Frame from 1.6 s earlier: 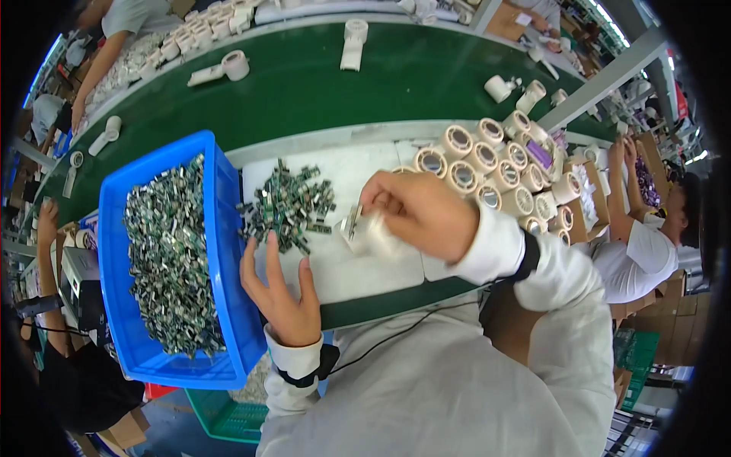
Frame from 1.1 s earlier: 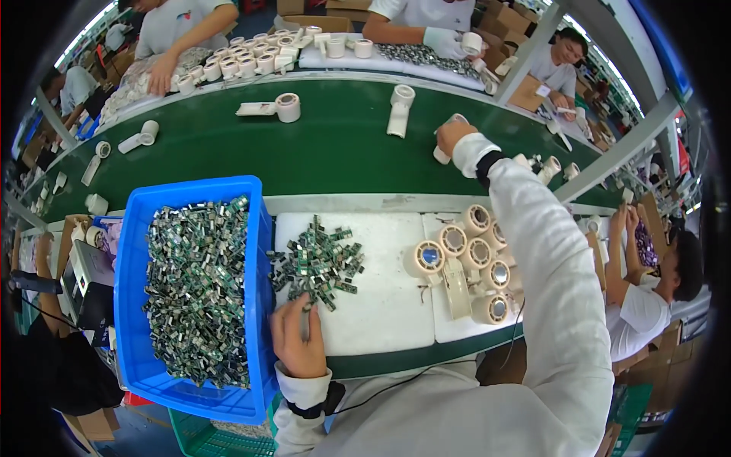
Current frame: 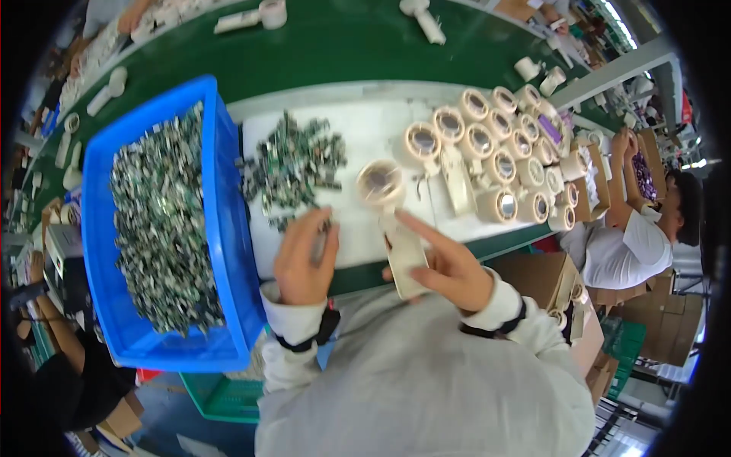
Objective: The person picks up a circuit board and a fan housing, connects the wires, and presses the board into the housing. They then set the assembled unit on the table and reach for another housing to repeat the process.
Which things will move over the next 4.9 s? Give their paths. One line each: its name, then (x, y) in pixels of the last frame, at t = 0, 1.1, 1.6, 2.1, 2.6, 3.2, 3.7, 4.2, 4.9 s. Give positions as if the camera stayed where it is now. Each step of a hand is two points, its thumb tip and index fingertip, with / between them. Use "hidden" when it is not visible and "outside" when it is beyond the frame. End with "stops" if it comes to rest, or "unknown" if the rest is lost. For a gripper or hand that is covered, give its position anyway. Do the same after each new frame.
cream handheld fan housing: (394, 225) (387, 231) (381, 226) (380, 226) (388, 228) (388, 232) (381, 234) (389, 240) (394, 242)
small green circuit board: (323, 227) (351, 257) (342, 242) (346, 246) (335, 244) (348, 245) (340, 253) (357, 247) (369, 256)
left hand: (329, 230)/(328, 211) (357, 267)/(354, 248) (357, 251)/(347, 229) (357, 250)/(347, 231) (350, 249)/(340, 231) (359, 252)/(349, 229) (352, 255)/(341, 237) (355, 259)/(354, 233) (362, 266)/(368, 244)
right hand: (416, 277)/(398, 217) (378, 249)/(374, 237) (373, 251)/(367, 236) (371, 251)/(364, 236) (380, 244)/(377, 234) (380, 252)/(377, 240) (371, 248)/(372, 240) (379, 255)/(378, 243) (387, 259)/(381, 251)

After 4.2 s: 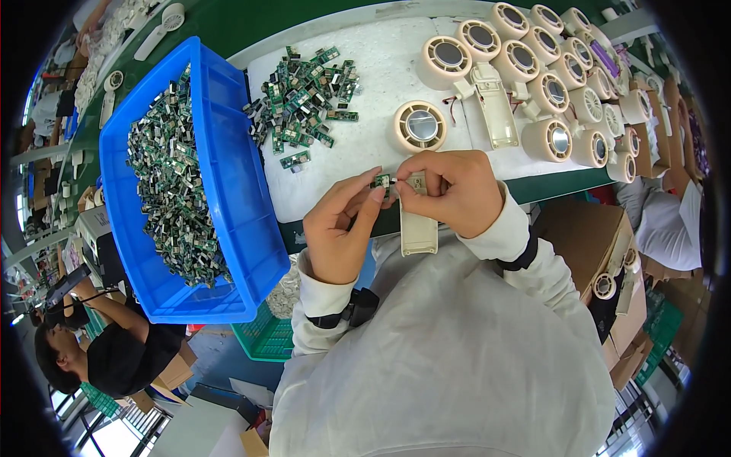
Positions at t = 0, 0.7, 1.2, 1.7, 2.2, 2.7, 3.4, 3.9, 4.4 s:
cream handheld fan housing: (418, 175) (424, 177) (422, 178) (415, 167) (418, 169) (418, 167) (419, 169) (409, 162) (392, 6)
small green circuit board: (382, 183) (395, 193) (396, 195) (385, 182) (391, 181) (389, 179) (395, 184) (387, 181) outside
left hand: (379, 197)/(377, 168) (387, 205)/(394, 179) (388, 207)/(394, 186) (381, 195)/(379, 171) (385, 196)/(385, 171) unknown
right hand: (406, 193)/(404, 179) (416, 198)/(408, 188) (412, 201)/(409, 192) (407, 198)/(397, 181) (417, 199)/(412, 183) (417, 191)/(409, 176) (418, 186)/(417, 178) (402, 197)/(401, 187) outside

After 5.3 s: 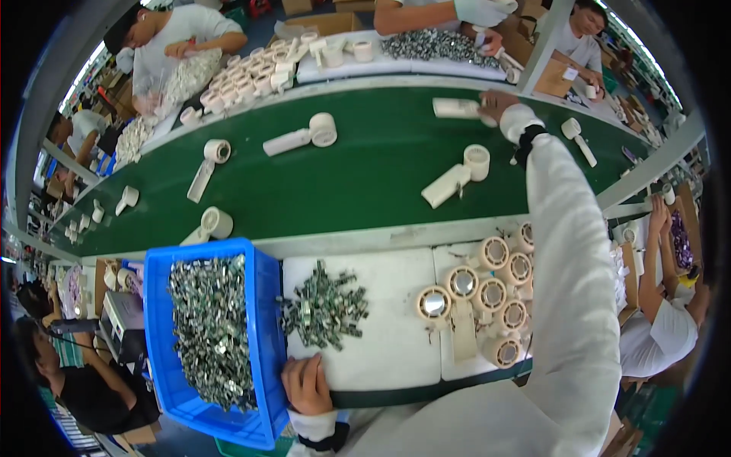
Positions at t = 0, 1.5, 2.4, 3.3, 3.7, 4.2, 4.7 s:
cream handheld fan housing: (471, 109) (389, 389) (399, 398) (394, 382) (394, 376) stops
small green circuit board: hidden (364, 370) (374, 392) (366, 364) (366, 364) (376, 367) (374, 366)
left hand: (318, 367)/(316, 356) (359, 377)/(360, 359) (362, 389)/(371, 383) (361, 368)/(364, 352) (361, 367)/(363, 351) (367, 371)/(372, 354) (369, 371)/(372, 355)
right hand: (479, 116)/(483, 103) (379, 380)/(378, 372) (384, 398)/(383, 388) (389, 386)/(377, 382) (387, 386)/(381, 380) (390, 388)/(382, 377) (393, 383)/(391, 373)

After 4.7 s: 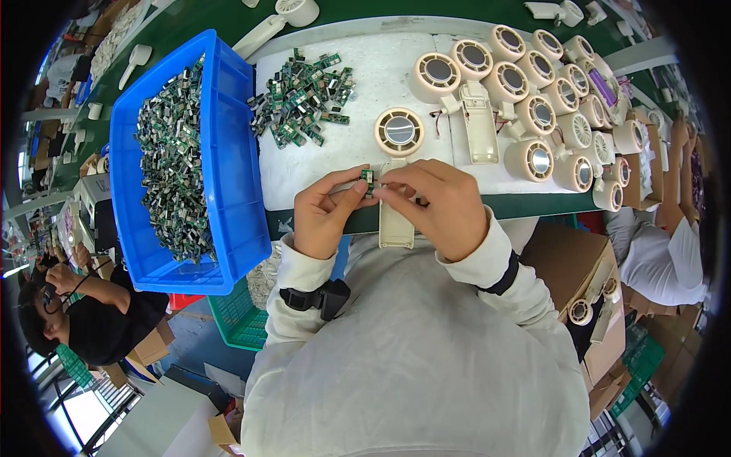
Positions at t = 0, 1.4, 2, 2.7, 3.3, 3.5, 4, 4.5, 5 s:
cream handheld fan housing: (397, 173) (405, 172) (404, 170) outside outside stops
cream handheld fan housing: outside outside outside outside outside (377, 5) (395, 170) (393, 168) (388, 171)
small green circuit board: hidden hidden hidden hidden hidden (296, 141) (362, 214) (379, 234) (361, 206)
left hand: (361, 188)/(365, 168) (372, 196)/(373, 174) (369, 201)/(369, 180) (299, 158)/(283, 142) (325, 160)/(318, 145) (308, 163)/(295, 144) (362, 221)/(356, 201) (380, 243)/(383, 225) (368, 221)/(369, 199)
right hand: (391, 199)/(389, 183) (398, 187)/(399, 177) (386, 194)/(387, 187) outside outside (495, 97)/(448, 60) (409, 220)/(384, 200) (406, 202)/(374, 192) (378, 189)/(374, 178)

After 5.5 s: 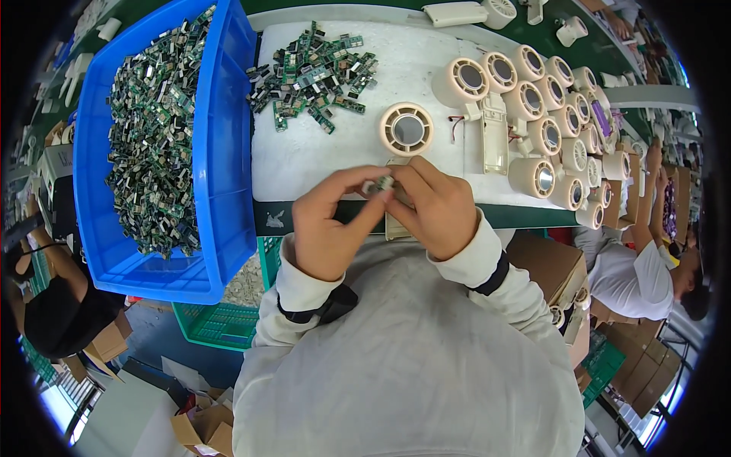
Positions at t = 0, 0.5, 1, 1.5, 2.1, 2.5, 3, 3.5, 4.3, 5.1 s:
cream handheld fan housing: (402, 168) (410, 172) (411, 178) (410, 184) (406, 169) (402, 169) (403, 169) (406, 168) (428, 157) outside
small green circuit board: (383, 184) (371, 183) (378, 188) (384, 202) (372, 180) (369, 178) (377, 184) (382, 185) (399, 163) hidden
left hand: (379, 194)/(378, 165) (367, 199)/(370, 167) (369, 200)/(376, 171) (371, 214)/(385, 193) (365, 193)/(374, 168) (365, 193)/(368, 166) (366, 196)/(369, 172) (365, 198)/(371, 174) (322, 160)/(308, 121) (289, 144)/(287, 125)
right hand: (388, 188)/(388, 175) (393, 197)/(394, 183) (396, 203)/(397, 190) (400, 214)/(401, 200) (401, 201)/(395, 181) (399, 193)/(399, 177) (398, 192)/(397, 177) (400, 191)/(399, 179) (418, 160)/(414, 139) (544, 32)/(539, 16)

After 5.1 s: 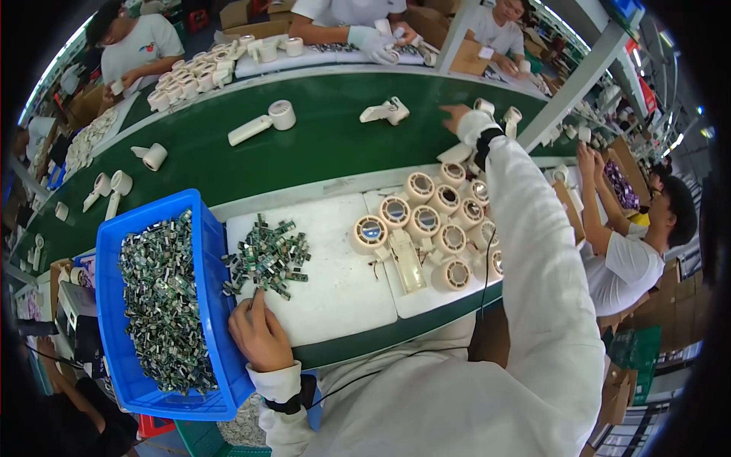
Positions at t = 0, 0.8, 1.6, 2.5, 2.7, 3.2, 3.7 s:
cream handheld fan housing: (459, 152) (338, 302) (364, 299) (357, 304) (354, 306) (359, 305) (360, 310)
small green circuit board: hidden (297, 324) hidden (324, 326) (318, 324) (333, 324) (339, 330)
left hand: (263, 310)/(258, 297) (289, 329)/(293, 318) (345, 345)/(346, 334) (324, 336)/(319, 320) (317, 330)/(310, 316) (331, 334)/(327, 314) (334, 339)/(335, 321)
right hand: (438, 134)/(430, 120) (334, 286)/(322, 254) (360, 322)/(365, 282) (346, 322)/(338, 311) (343, 324)/(338, 315) (351, 328)/(349, 319) (358, 330)/(355, 321)

